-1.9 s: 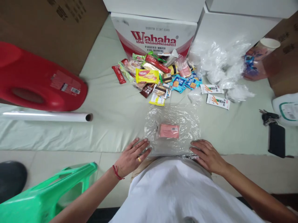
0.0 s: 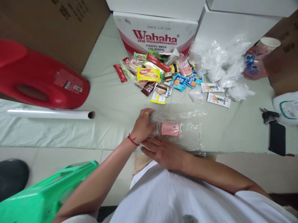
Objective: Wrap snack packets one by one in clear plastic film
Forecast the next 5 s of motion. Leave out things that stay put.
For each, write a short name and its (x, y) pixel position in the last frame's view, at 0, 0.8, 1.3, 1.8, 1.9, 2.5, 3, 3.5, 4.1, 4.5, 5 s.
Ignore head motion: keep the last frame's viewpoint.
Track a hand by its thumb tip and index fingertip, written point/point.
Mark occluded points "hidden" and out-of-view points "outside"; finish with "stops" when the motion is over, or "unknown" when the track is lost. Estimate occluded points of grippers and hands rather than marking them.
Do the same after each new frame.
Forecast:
pink snack packet: (170, 129) (170, 129) (170, 129) (168, 130) (168, 130) (167, 129) (171, 129) (170, 130) (185, 122) (170, 125) (170, 127)
left hand: (155, 123)/(155, 112) (151, 109)/(145, 108) (160, 123)/(163, 120) (157, 126)/(159, 116) stops
right hand: (151, 156)/(141, 150) (148, 162)/(140, 161) (152, 169)/(149, 171) (172, 136)/(166, 126) (171, 136)/(165, 125) (169, 134)/(168, 122) (174, 135)/(171, 126) (170, 136)/(167, 125) (183, 127)/(182, 123) (171, 131)/(168, 120) (171, 132)/(167, 121)

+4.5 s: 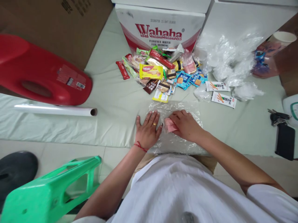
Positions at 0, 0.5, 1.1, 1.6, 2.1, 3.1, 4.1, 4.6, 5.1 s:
clear plastic film sheet: (174, 127) (174, 127) (174, 127) (174, 127) (174, 127) (173, 127) (174, 122) (172, 119) (171, 118)
left hand: (161, 126)/(161, 113) (160, 125)/(160, 113) (159, 125)/(159, 114) (159, 125)/(159, 114) (159, 125)/(160, 113) (155, 153)/(164, 151) (150, 132)/(151, 135) (150, 121)/(147, 114) (176, 131)/(181, 125)
right hand: (172, 130)/(170, 119) (172, 131)/(169, 120) (171, 134)/(170, 119) (169, 131)/(166, 121) (169, 128)/(168, 119) (196, 157)/(189, 142) (204, 132)/(200, 132) (194, 119)/(196, 122) (195, 118)/(198, 121)

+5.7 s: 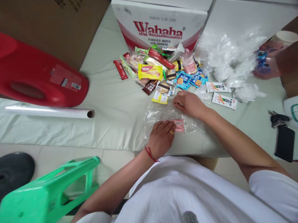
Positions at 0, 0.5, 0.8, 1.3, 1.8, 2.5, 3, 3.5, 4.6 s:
pink snack packet: (176, 126) (174, 126) (172, 126) (172, 127) (172, 126) (171, 126) (169, 125) (172, 124) (171, 122)
clear plastic film sheet: (172, 120) (173, 126) (171, 127) (172, 128) (178, 124) (177, 126) (168, 124) (172, 124) (171, 123)
left hand: (173, 131)/(177, 125) (166, 136)/(173, 134) (127, 120)/(135, 117) (152, 134)/(148, 133) (170, 132)/(175, 130) (169, 137)/(177, 127) (170, 141)/(178, 134) (175, 143)/(180, 128) (169, 123)/(177, 127)
right hand: (174, 104)/(174, 106) (178, 136)/(169, 135) (178, 138)/(173, 139) (177, 149)/(170, 144) (178, 145)/(169, 143) (194, 125)/(196, 127) (168, 127)/(167, 123) (170, 141)/(166, 133) (175, 124)/(167, 121)

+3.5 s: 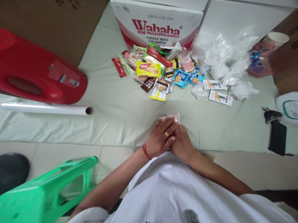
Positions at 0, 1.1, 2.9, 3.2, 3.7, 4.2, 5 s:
pink snack packet: (170, 121) (168, 120) (268, 61) stops
clear plastic film sheet: (170, 120) (168, 120) (268, 61) stops
clear plastic film sheet: (199, 92) (199, 92) (199, 92) (199, 91) (180, 104) (182, 102) (184, 109)
left hand: (173, 137)/(177, 123) (166, 118)/(174, 123) (137, 132)/(140, 130) (153, 115)/(157, 120) (175, 97)/(174, 99) (175, 100)/(171, 100) (172, 96)/(173, 94)
right hand: (168, 136)/(164, 129) (173, 119)/(165, 117) unknown

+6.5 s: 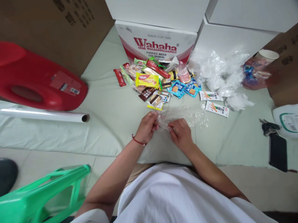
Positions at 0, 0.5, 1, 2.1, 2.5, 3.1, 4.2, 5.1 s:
clear plastic film sheet: (181, 119) (175, 126) (170, 145) (182, 119) (182, 124) (183, 127) (182, 135) (179, 134)
left hand: (161, 113)/(158, 116) (156, 126)/(155, 127) (141, 119)/(138, 123) (169, 129)/(170, 117) (169, 133)/(169, 113) (162, 120)/(169, 117) (169, 113)/(171, 114) (164, 123)/(167, 114)
right hand: (169, 127)/(167, 127) (172, 133)/(170, 134) (191, 139)/(194, 140) (201, 103)/(204, 105) (197, 125)/(199, 120) (189, 156)/(185, 158) (153, 158)/(152, 161) (175, 147)/(170, 146)

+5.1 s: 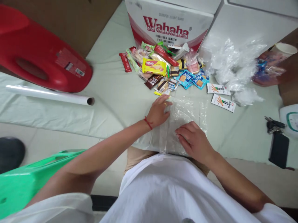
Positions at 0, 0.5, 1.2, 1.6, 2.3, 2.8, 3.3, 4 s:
clear plastic film sheet: (183, 124) (178, 125) (175, 124) (174, 125) (179, 121) (173, 127) stops
yellow Nabati wafer packet: (155, 67) (155, 67) (155, 67) (155, 67) (155, 67) (155, 67) (155, 67) (172, 94)
left hand: (169, 112)/(172, 104) (169, 111)/(155, 102) (154, 113)/(150, 107) (155, 117)/(162, 116) (161, 107)/(164, 107) (169, 116)/(170, 105) (161, 108)/(162, 98) (159, 106)/(161, 97)
right hand: (179, 134)/(174, 134) (175, 126)/(167, 116) (178, 126)/(172, 114) (178, 126)/(175, 116) (151, 147)/(148, 136) (174, 111)/(172, 103) (181, 78)/(180, 79) (170, 106)/(172, 86)

